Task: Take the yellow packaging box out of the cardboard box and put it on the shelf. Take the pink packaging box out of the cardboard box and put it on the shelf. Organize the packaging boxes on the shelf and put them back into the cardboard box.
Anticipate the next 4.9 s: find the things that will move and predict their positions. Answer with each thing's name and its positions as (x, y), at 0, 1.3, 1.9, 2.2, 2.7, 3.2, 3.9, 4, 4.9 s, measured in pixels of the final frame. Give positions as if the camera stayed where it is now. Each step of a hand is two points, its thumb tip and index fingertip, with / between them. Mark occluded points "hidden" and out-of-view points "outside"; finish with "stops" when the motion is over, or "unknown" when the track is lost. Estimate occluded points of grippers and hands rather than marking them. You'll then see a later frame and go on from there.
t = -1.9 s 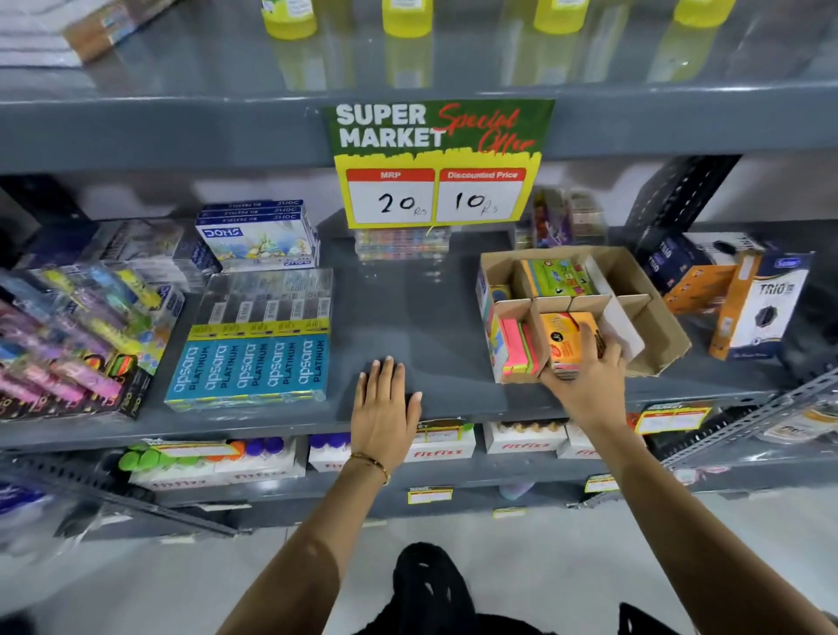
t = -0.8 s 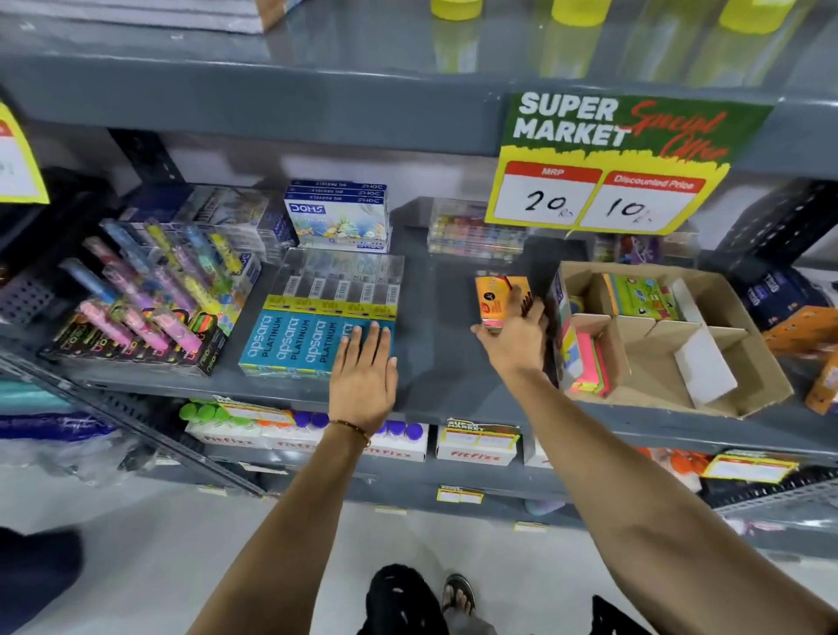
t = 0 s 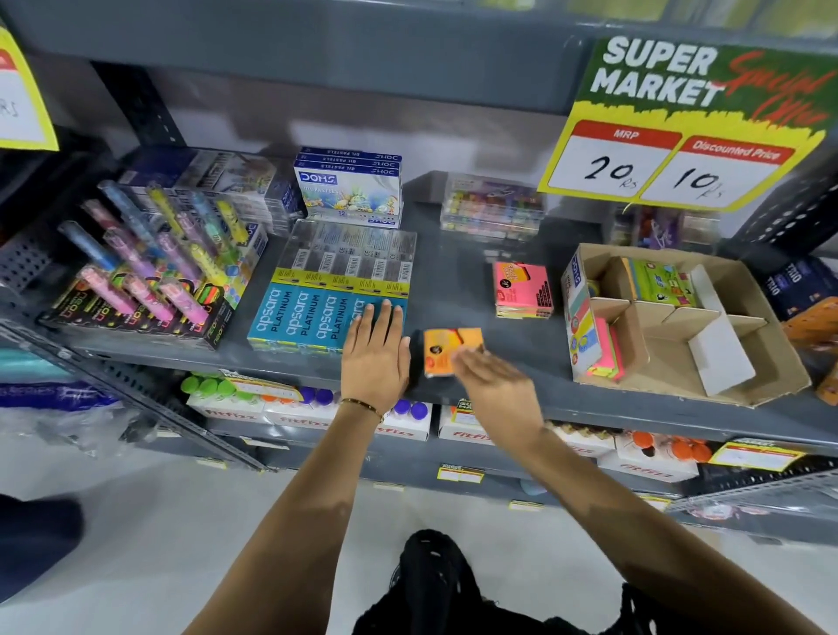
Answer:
yellow packaging box: hidden (519, 287) (460, 278) (451, 296) stops
orange packaging box: hidden hidden (522, 289) (522, 289) (520, 290) (454, 353) stops
pink packaging box: hidden hidden hidden hidden hidden (521, 294) (518, 286) (517, 285) (525, 360)
right hand: (481, 382)/(456, 365) (546, 331)/(533, 285) (498, 324)/(474, 292) (489, 319)/(467, 287) (550, 316)/(523, 291) (492, 430)/(466, 386) (489, 302)/(520, 302) (490, 299)/(522, 297) (493, 300)/(531, 293)

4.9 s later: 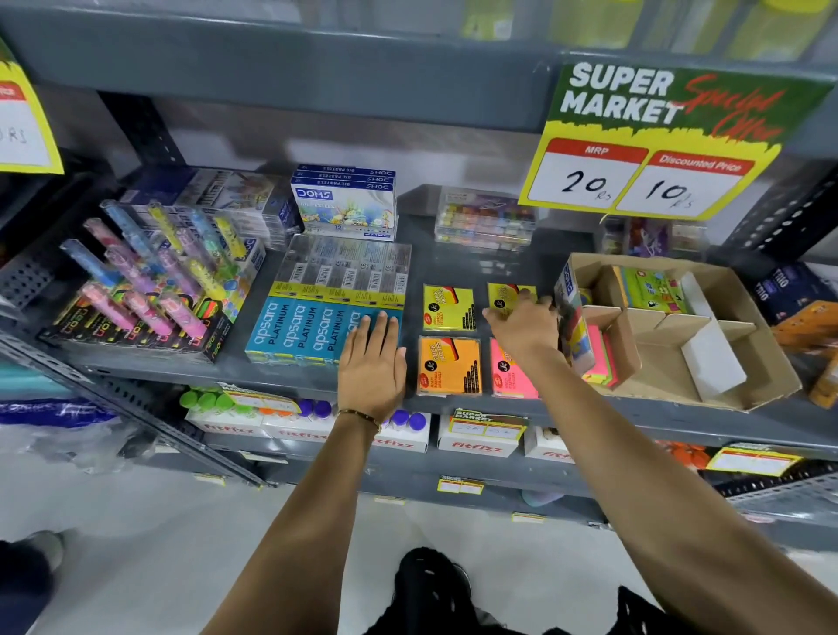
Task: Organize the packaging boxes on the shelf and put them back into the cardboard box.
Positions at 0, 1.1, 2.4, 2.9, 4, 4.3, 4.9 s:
orange packaging box: (449, 365) (449, 365) (449, 365) (445, 365) (694, 366) (659, 362) (673, 368)
yellow packaging box: (511, 300) (444, 302) (661, 367) (667, 376) (667, 376) hidden hidden
left hand: (399, 346)/(389, 328) (400, 340)/(389, 328) (411, 345)/(399, 330) (396, 348)/(382, 329) (459, 359)/(456, 348) stops
right hand: (487, 310)/(525, 303) (416, 321)/(461, 304) (621, 377)/(651, 368) (448, 368)/(476, 335) (660, 395)/(705, 373) (625, 385)/(666, 363) (544, 377)/(565, 364)

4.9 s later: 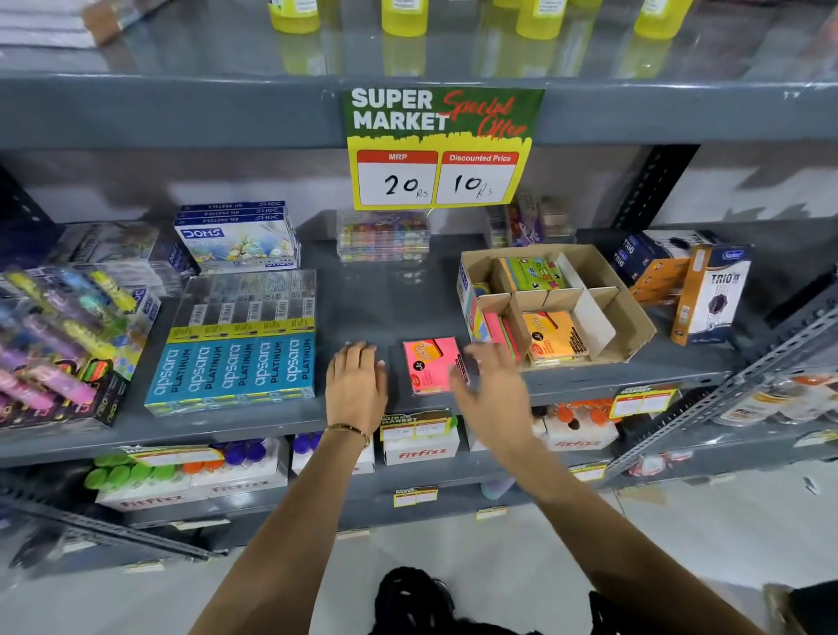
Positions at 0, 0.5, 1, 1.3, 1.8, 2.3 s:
pink packaging box: (433, 364) (432, 364) (567, 330) (550, 327) stops
left hand: (374, 371)/(369, 356) (375, 371)/(367, 367) (423, 371)/(416, 368) (431, 358)/(424, 357) (534, 355)/(541, 333) (529, 366)/(532, 332)
right hand: (449, 367)/(467, 351) (414, 391)/(443, 356) (543, 359)/(578, 333) (530, 352)/(564, 332) (589, 352)/(574, 335) (578, 371)/(576, 332)

